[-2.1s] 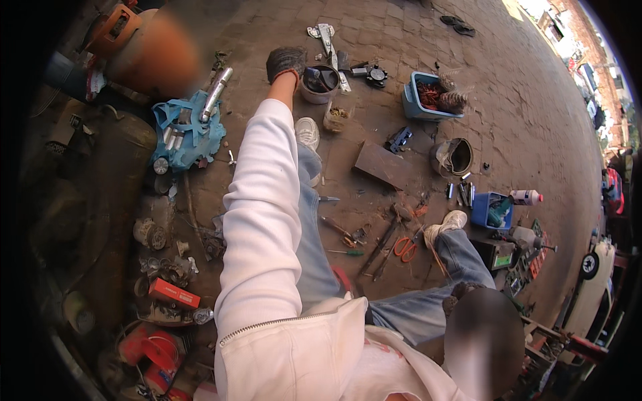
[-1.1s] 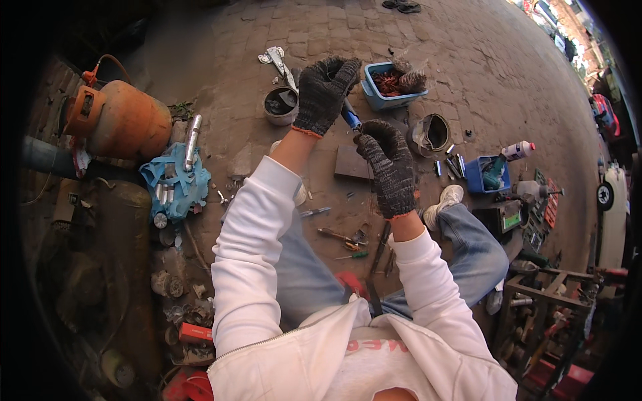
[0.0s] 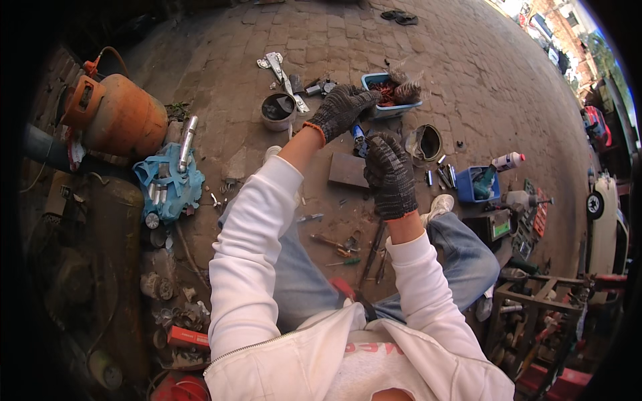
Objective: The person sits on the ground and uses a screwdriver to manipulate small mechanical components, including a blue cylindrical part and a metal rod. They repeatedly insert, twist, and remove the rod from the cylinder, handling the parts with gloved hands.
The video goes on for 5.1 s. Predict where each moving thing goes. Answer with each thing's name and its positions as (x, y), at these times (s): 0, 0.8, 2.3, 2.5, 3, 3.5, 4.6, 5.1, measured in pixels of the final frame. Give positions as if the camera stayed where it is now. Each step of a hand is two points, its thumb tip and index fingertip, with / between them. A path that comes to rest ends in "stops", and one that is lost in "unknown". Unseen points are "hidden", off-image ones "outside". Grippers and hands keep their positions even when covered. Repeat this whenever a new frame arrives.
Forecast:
black motor part with blue cylindrical end: (357, 131) (360, 136) (379, 131) (376, 130) (358, 129) (362, 123) (338, 122) (316, 118)
thin copper wire: hidden hidden hidden hidden (364, 147) (369, 142) (361, 145) (348, 148)
left hand: (374, 96)/(370, 110) (368, 111)/(367, 119) (380, 99)/(377, 96) (382, 99)/(376, 100) (367, 96)/(361, 107) (369, 99)/(366, 104) (341, 99)/(336, 104) (323, 80)/(312, 88)
right hand: (374, 146)/(371, 141) (377, 155)/(371, 147) (389, 144)/(388, 144) (385, 146)/(381, 149) (376, 149)/(365, 147) (383, 146)/(379, 148) (387, 184)/(384, 174) (387, 197)/(385, 175)

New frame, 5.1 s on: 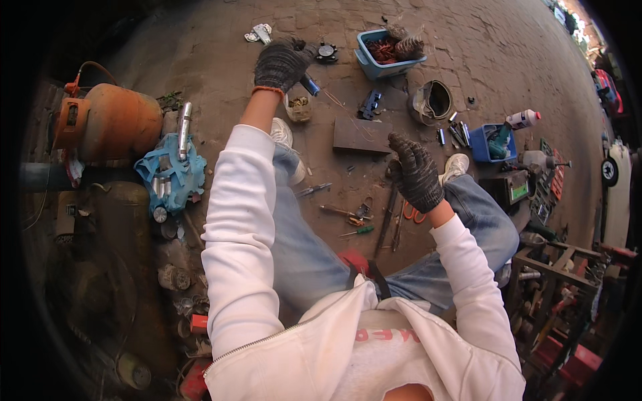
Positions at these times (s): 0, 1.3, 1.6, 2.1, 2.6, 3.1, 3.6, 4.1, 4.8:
black motor part with blue cylindrical end: (308, 84) (282, 50) (333, 78) (352, 78) (369, 91) (374, 90) (370, 97) (373, 95) (387, 103)
green-handled screwdriver: (358, 232) hidden (373, 197) (472, 112) (471, 112) (455, 114) (448, 115) (441, 116) (436, 121)
thin copper wire: (347, 112) (346, 45) (380, 111) (387, 79) (405, 94) (407, 93) (402, 94) (407, 92) (420, 106)
left hand: (309, 43)/(299, 53) (266, 30)/(274, 39) (322, 31)/(332, 41) (342, 45)/(339, 64) (362, 60)/(360, 76) (361, 55)/(362, 77) (357, 68)/(356, 85) (357, 70)/(356, 86) (375, 70)/(371, 91)
right hand: (394, 163)/(390, 139) (351, 223)/(353, 222) (376, 204)/(370, 196) (433, 134)/(429, 118) (437, 128)/(429, 121) (426, 126)/(413, 125) (416, 130)/(404, 134) (411, 128)/(400, 131) (404, 134)/(394, 135)

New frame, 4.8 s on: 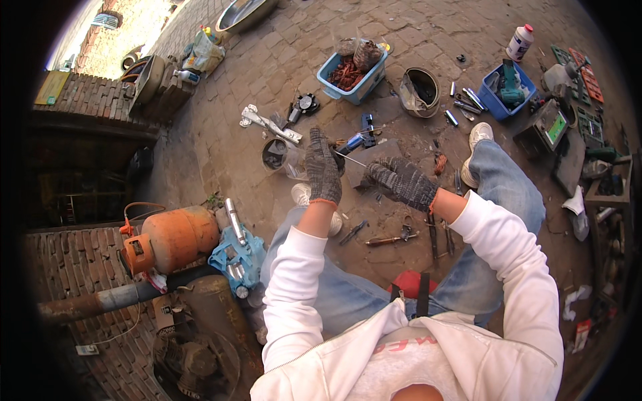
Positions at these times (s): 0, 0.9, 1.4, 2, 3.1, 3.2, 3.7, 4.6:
black motor part with blue cylindrical end: (347, 147) (335, 142) (353, 147) (358, 156) (324, 146) (325, 146) (337, 152) (343, 173)
green-handled screwdriver: (362, 164) (370, 160) (374, 160) (381, 143) (365, 158) (365, 157) (367, 156) (376, 152)
thin copper wire: (379, 128) (362, 115) (391, 128) (404, 133) (353, 108) (354, 108) (366, 127) (391, 177)
left hand: (315, 129)/(328, 145) (313, 135)/(310, 141) (328, 137)/(327, 136) (336, 136)/(361, 147) (295, 145)/(304, 147) (295, 145)/(303, 146) (311, 142)/(318, 147) (343, 144)/(369, 150)
right hand: (370, 172)/(366, 174) (381, 171)/(371, 183) (378, 171)/(387, 163) (369, 162)/(366, 151) (373, 168)/(364, 167) (374, 166)/(364, 169) (384, 169)/(385, 161) (365, 170)/(363, 156)

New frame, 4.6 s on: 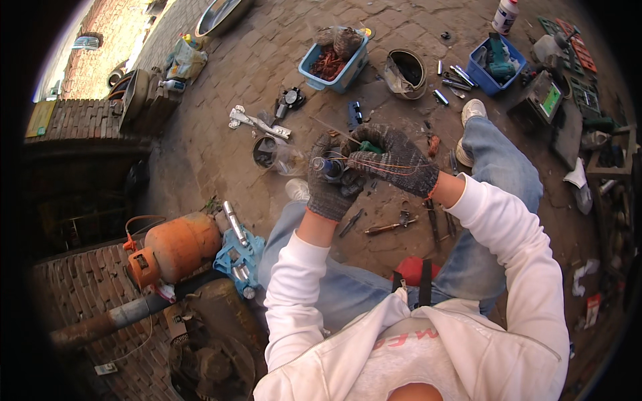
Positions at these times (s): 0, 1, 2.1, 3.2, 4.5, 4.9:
black motor part with blue cylindrical end: (328, 167) (314, 178) (331, 178) (317, 143) (328, 153) (338, 162)
green-handled screwdriver: (358, 142) (352, 174) (356, 155) (354, 152) (345, 160) (344, 171)
thin copper wire: (378, 166) (380, 202) (371, 184) (341, 120) (365, 139) (365, 142)
left hand: (324, 137)/(352, 141) (301, 137)/(323, 147) (316, 146)/(326, 141) (286, 140)/(285, 133) (293, 144)/(303, 140) (298, 137)/(317, 145)
right hand: (349, 162)/(347, 148) (378, 186)/(366, 171) (369, 174)/(358, 154) (365, 160)/(358, 163) (352, 171)/(344, 169) (357, 178)/(337, 164)

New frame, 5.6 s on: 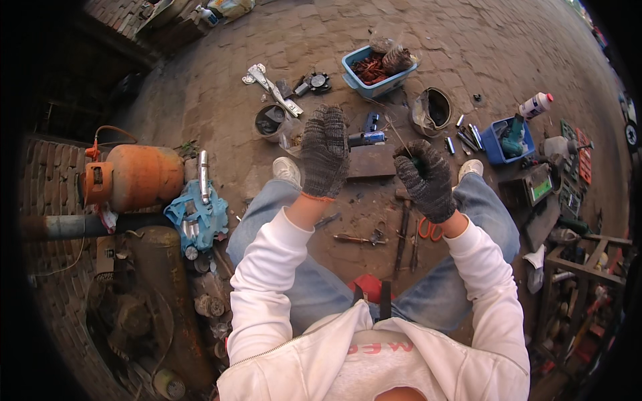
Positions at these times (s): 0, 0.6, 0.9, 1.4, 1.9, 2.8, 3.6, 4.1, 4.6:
black motor part with blue cylindrical end: (362, 139) (389, 143) (385, 143) (389, 148) (386, 176) (351, 127) (358, 148) (339, 163) (341, 165)
green-handled screwdriver: (407, 150) (415, 146) (434, 137) (430, 145) (400, 159) (371, 179) hidden hidden hidden
thin copper wire: (383, 105) hidden hidden hidden hidden (378, 114) (384, 157) (373, 172) (377, 177)
left hand: (337, 128)/(336, 113) (374, 128)/(373, 125) (363, 128)/(363, 131) (362, 122)/(370, 134) (372, 127)/(379, 150) (327, 111)/(342, 127) (352, 111)/(345, 124) (341, 133)/(335, 142) (336, 138)/(331, 136)
right hand: (397, 165)/(399, 154) (399, 150)/(404, 147) (418, 142)/(422, 135) (419, 150)/(411, 136) (401, 175)/(397, 164) (389, 186)/(384, 173) (395, 178)/(385, 171) (401, 183)/(382, 168) (386, 183)/(382, 159)

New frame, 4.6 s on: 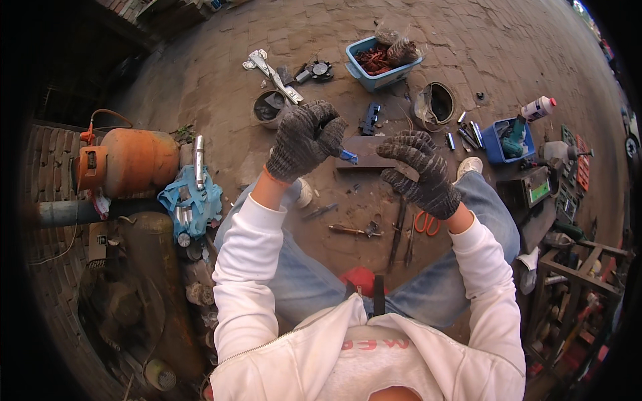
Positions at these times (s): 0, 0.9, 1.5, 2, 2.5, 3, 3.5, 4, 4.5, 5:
black motor part with blue cylindrical end: (343, 153) (358, 160) (369, 173) (377, 177) (383, 159) (345, 135) (334, 117) (294, 98) (247, 125) (234, 125)
thin copper wire: (379, 167) (386, 172) (394, 177) (397, 186) (407, 181) (393, 174) (341, 160) (305, 144) (345, 204) (398, 184)
left hand: (339, 125)/(334, 123) (357, 126)/(350, 127) (376, 132)/(367, 143) (388, 141)/(379, 154) (378, 148)/(378, 143) (333, 118)/(329, 117) (339, 107)/(328, 104) (286, 87)/(286, 90) (238, 110)/(236, 117) (220, 109)/(228, 114)
right hand: (388, 174)/(386, 149) (394, 190)/(394, 173) (402, 178)/(401, 163) (402, 191)/(401, 179) (405, 192)/(403, 181) (406, 197)/(411, 191) (337, 183)/(344, 175) (314, 167)/(325, 156) (425, 278)/(434, 282) (497, 280)/(505, 268)

